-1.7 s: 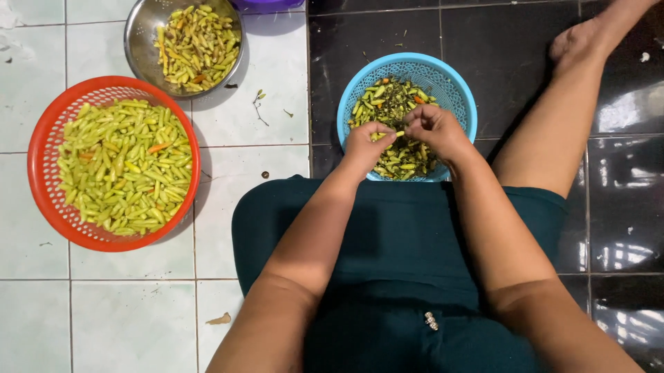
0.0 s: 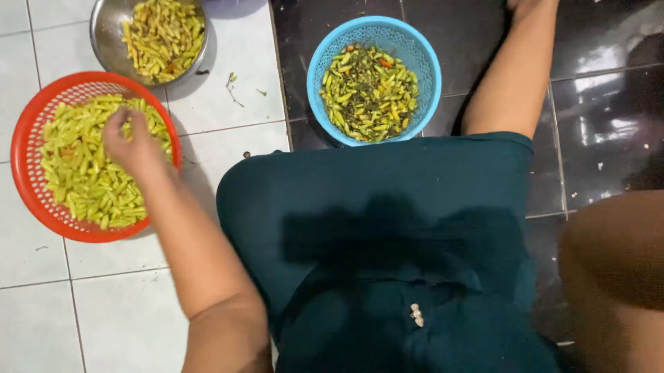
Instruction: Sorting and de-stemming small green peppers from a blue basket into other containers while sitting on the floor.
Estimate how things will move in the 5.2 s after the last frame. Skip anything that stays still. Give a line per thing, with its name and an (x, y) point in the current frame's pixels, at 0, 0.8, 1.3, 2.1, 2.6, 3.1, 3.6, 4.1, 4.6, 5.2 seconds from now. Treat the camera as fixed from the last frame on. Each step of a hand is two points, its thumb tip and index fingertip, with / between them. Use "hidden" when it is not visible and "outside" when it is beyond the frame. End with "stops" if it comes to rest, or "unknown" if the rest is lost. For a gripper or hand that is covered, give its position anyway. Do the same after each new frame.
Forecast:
blue plastic basket: (373, 81) (376, 97) (381, 94) (377, 100) (370, 97) stops
handful of small green peppers: hidden hidden hidden (370, 111) (362, 113) (365, 120) (346, 111) (342, 123) (342, 121) (338, 117)
left hand: (143, 124)/(131, 117) (322, 99)/(317, 94) (338, 105)/(327, 92) (321, 131)/(307, 114) (360, 118)/(362, 118) (362, 122)/(365, 124) (345, 115)/(349, 116) (354, 126)/(352, 120) (356, 122)/(356, 119) (336, 116)/(336, 112)

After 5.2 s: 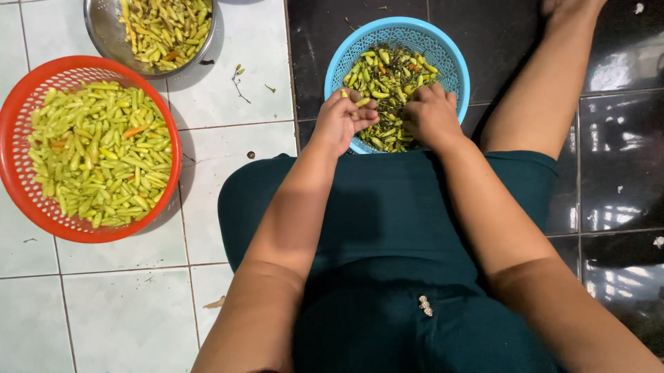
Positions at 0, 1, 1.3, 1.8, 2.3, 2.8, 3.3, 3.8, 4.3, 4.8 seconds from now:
handful of small green peppers: (359, 104) (353, 107) (361, 117) (367, 124) (373, 120) (366, 117) (356, 109) (366, 103) (361, 101) (359, 109)
left hand: (357, 102)/(356, 97) (369, 104)/(369, 106) (362, 102)/(360, 100) (376, 106)/(375, 107) (388, 113)/(388, 116) (378, 103)/(379, 109) (360, 95)/(364, 89) (382, 102)/(380, 102) (374, 95)/(374, 102) (358, 96)/(360, 106)
right hand: (405, 126)/(410, 116) (422, 96)/(426, 89) (418, 120)/(429, 117) (419, 125)/(423, 117) (401, 120)/(401, 112) (409, 93)/(413, 91) (383, 96)/(391, 91) (392, 96)/(396, 91) (397, 79)/(400, 87) (388, 94)/(391, 84)

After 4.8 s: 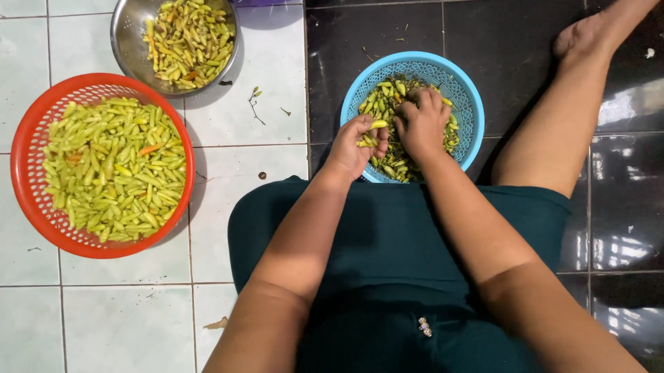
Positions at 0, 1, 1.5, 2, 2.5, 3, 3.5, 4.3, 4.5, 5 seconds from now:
handful of small green peppers: (369, 135) (367, 144) (367, 135) (367, 132) (365, 139) (375, 135) (376, 136) (211, 87) (281, 122) (345, 133)
left hand: (369, 123)/(370, 132) (375, 123)/(372, 126) (388, 127)/(387, 127) (384, 126)/(385, 128) (372, 125)/(370, 122) (395, 137)/(393, 137) (393, 135)/(393, 135) (165, 59)/(207, 49) (260, 94)/(282, 86) (346, 106)/(352, 106)
right hand: (396, 120)/(400, 110) (404, 124)/(407, 119) (401, 129)/(400, 126) (408, 116)/(413, 123) (405, 151)/(401, 137) (412, 123)/(415, 126) (405, 118)/(412, 128) (429, 117)/(435, 111) (393, 126)/(397, 117) (379, 134)/(386, 125)

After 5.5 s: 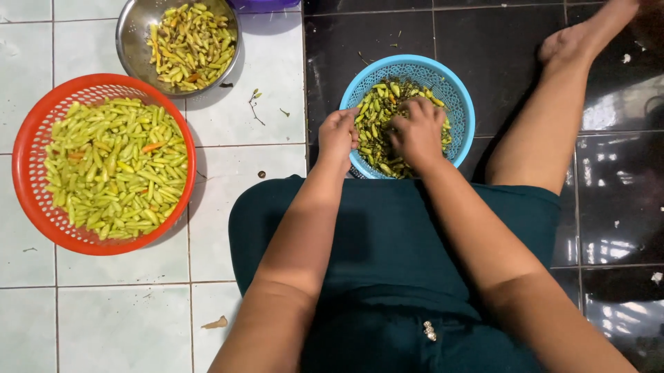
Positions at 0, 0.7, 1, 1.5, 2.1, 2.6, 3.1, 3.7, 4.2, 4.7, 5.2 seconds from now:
handful of small green peppers: (360, 137) (380, 132) (387, 141) (388, 145) (376, 146) (384, 140) (385, 144) (386, 153) (386, 152) (386, 152) (330, 120)
left hand: (351, 115)/(358, 112) (397, 128)/(393, 131) (401, 138)/(400, 142) (394, 132)/(396, 138) (373, 129)/(376, 132) (400, 136)/(401, 132) (401, 138)/(405, 139) (395, 133)/(398, 138) (397, 137)/(399, 139) (398, 137)/(399, 138) (329, 98)/(331, 103)
right hand: (393, 133)/(397, 126) (406, 135)/(408, 131) (414, 146)/(417, 143) (413, 131)/(417, 133) (436, 128)/(436, 120) (429, 122)/(428, 126) (409, 136)/(412, 127) (414, 169)/(421, 167) (419, 152)/(424, 141) (420, 144)/(423, 138) (432, 135)/(433, 131)

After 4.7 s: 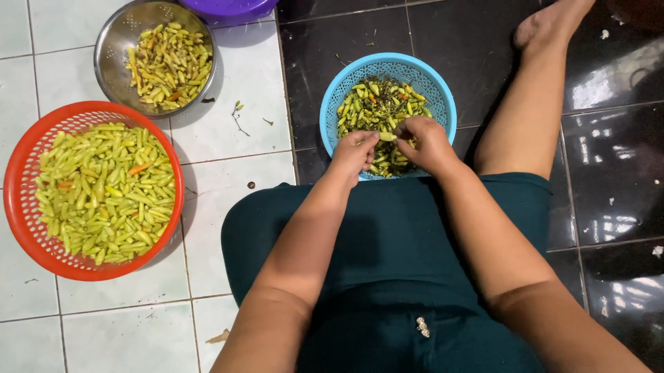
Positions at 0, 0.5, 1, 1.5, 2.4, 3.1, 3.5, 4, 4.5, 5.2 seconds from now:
handful of small green peppers: (365, 150) (304, 123) (316, 131) (369, 157) (330, 133) (238, 126) (366, 130) (362, 131) (334, 128) hidden
left hand: (376, 135)/(378, 136) (301, 102)/(304, 107) (313, 110)/(315, 108) (380, 135)/(380, 138) (330, 110)/(328, 115) (227, 97)/(232, 95) (381, 124)/(376, 114) (376, 126)/(376, 119) (344, 121)/(341, 113) outside/(9, 189)
right hand: (398, 141)/(400, 134) (409, 130)/(410, 126) (400, 148)/(400, 137) (395, 138)/(396, 136) (409, 107)/(416, 91) (381, 98)/(386, 91) (389, 115)/(392, 119) (390, 113)/(393, 122) (410, 97)/(415, 96) (448, 90)/(459, 75)

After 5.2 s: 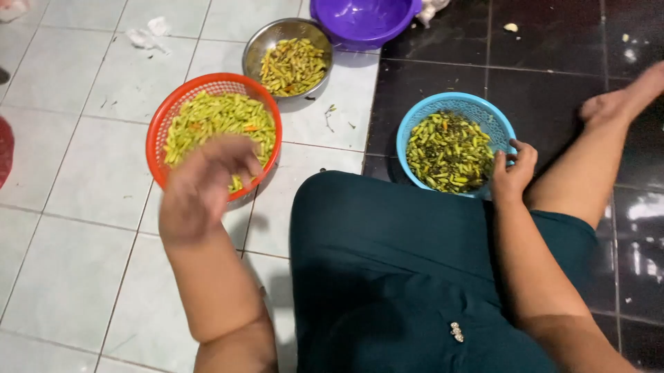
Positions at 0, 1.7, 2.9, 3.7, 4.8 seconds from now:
left hand: (154, 140)/(214, 104) (270, 142)/(265, 111) (251, 140)/(234, 127) (438, 168)/(439, 166) (451, 179)/(450, 178)
right hand: (501, 150)/(513, 140) (514, 167)/(518, 164) (513, 160)/(514, 162) (477, 169)/(479, 167) (454, 172)/(456, 170)

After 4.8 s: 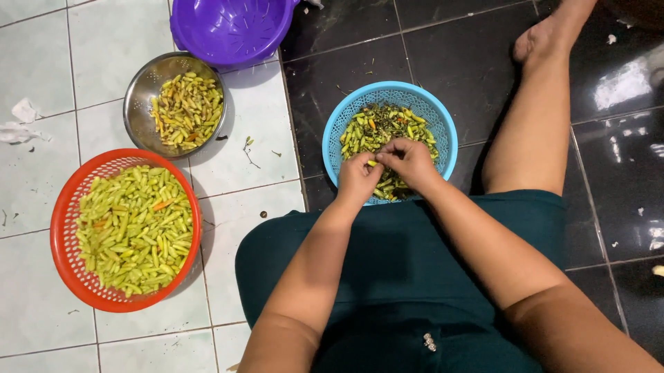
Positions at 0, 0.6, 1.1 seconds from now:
left hand: (380, 165)/(379, 163) (377, 164)/(374, 164) (355, 148)/(356, 151)
right hand: (378, 159)/(381, 155) (400, 138)/(405, 141) (373, 163)/(377, 160)

